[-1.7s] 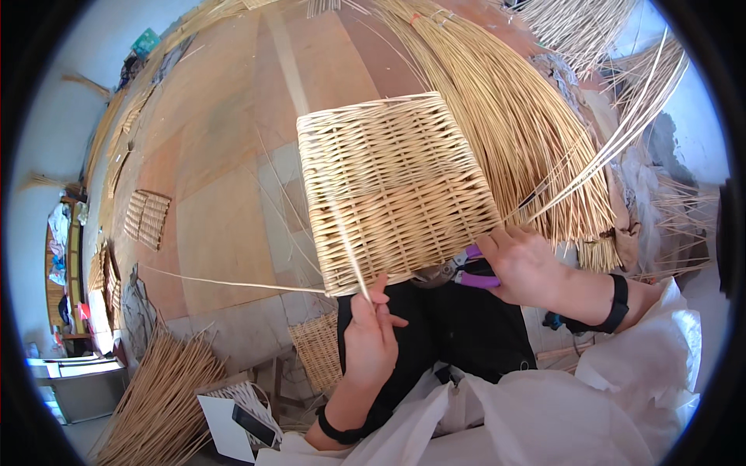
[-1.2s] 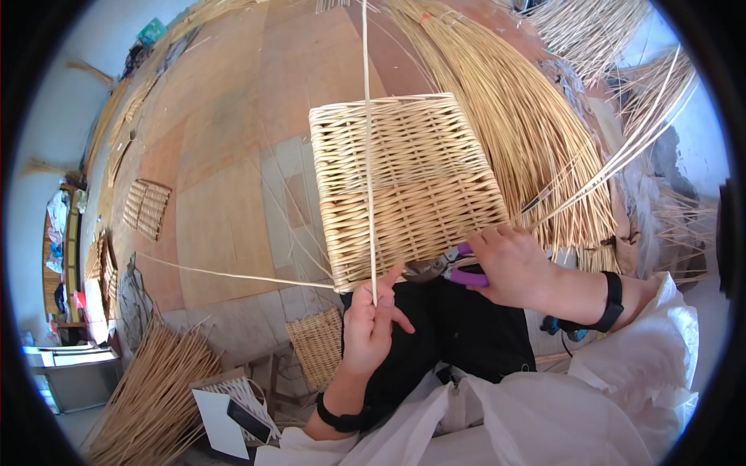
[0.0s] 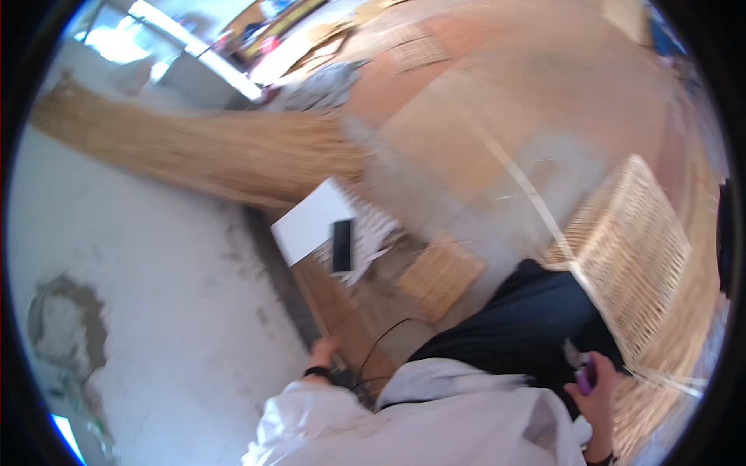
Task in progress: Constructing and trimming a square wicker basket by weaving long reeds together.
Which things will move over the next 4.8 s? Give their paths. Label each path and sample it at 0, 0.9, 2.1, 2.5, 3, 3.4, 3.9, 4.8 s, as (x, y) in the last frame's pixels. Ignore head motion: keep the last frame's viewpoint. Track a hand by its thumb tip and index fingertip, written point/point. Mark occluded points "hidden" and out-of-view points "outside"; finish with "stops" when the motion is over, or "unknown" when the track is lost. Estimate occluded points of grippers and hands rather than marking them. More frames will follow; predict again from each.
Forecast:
square wicker basket: (624, 256) (718, 198) (641, 289) (653, 293) (658, 279) (676, 273) (641, 287) (638, 285)
purple-handled pruning shears: (582, 368) (657, 411) (667, 371) (651, 377) (666, 371) (682, 328) (675, 312) (627, 398)
bunch of reed offcuts: hidden hidden (595, 371) (603, 368) (614, 338) (639, 302) (696, 190) (609, 323)
left hand: (340, 340)/(332, 339) (681, 238)/(692, 198) (600, 377)/(583, 392) (617, 363)/(600, 384) (622, 348)/(610, 370) (643, 316)/(634, 340) (701, 231)/(694, 226) (605, 346)/(586, 365)
right hand: (563, 391)/(588, 358) (661, 409)/(651, 401) (651, 368)/(664, 353) (658, 408)/(676, 382) (675, 394)/(685, 379) (694, 357)/(702, 344) (651, 309)/(653, 305) (608, 414)/(642, 398)

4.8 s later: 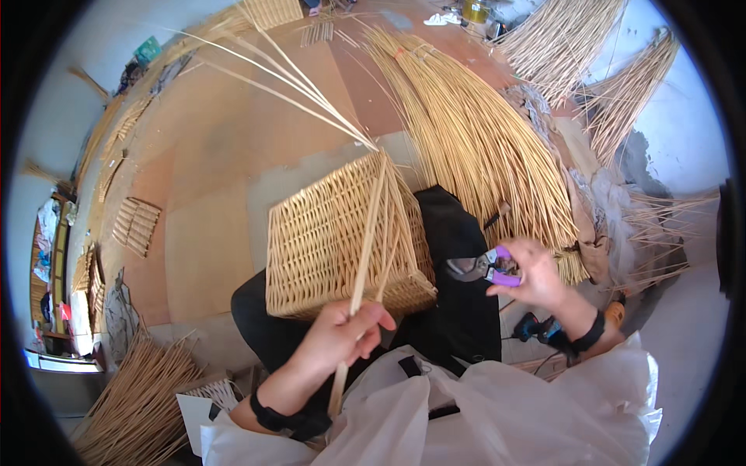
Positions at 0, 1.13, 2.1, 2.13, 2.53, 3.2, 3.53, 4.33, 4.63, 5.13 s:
square wicker basket: (346, 239) (329, 233) (337, 222) (337, 224) (334, 218) (336, 217) (334, 215) (345, 237) (340, 177) (355, 228)
purple-handled pruning shears: (485, 267) (444, 241) (443, 211) (444, 206) (422, 188) (437, 192) (421, 189) (383, 167) (357, 239) (450, 283)
bunch of reed offcuts: (360, 291) (367, 282) (366, 260) (372, 261) (364, 248) (354, 252) (342, 239) (316, 112) (248, 242) (347, 280)
left hand: (378, 305)/(388, 329) (385, 287)/(396, 293) (380, 257)/(396, 258) (384, 257)/(398, 259) (376, 242)/(387, 240) (365, 240)/(380, 241) (355, 222)/(373, 221) (301, 130)/(300, 118) (287, 249)/(297, 266) (372, 292)/(375, 289)
right hand: (489, 293)/(497, 248) (486, 221)/(449, 200) (476, 204)/(464, 190) (477, 201)/(465, 187) (455, 167)/(427, 149) (467, 172)/(450, 159) (453, 172)/(442, 163) (362, 202)/(359, 189) (356, 251)/(353, 216) (449, 304)/(455, 293)

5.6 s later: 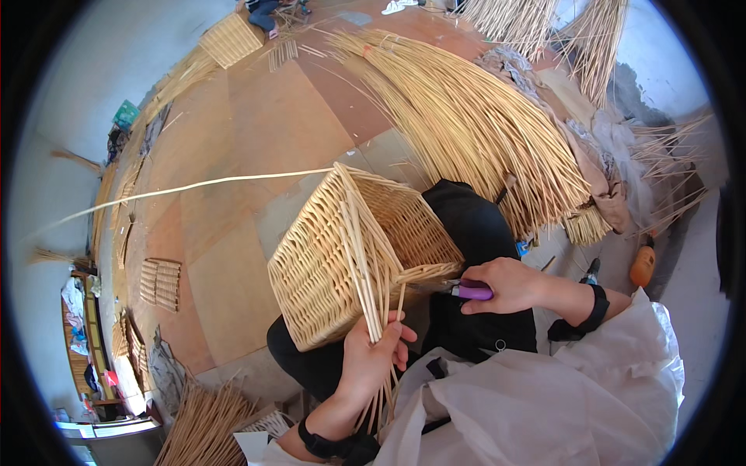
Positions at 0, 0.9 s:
purple-handled pruning shears: (465, 289) (473, 260)
left hand: (396, 322)/(399, 317) (410, 331)/(410, 338)
right hand: (467, 312)/(472, 285) (499, 258)/(491, 224)

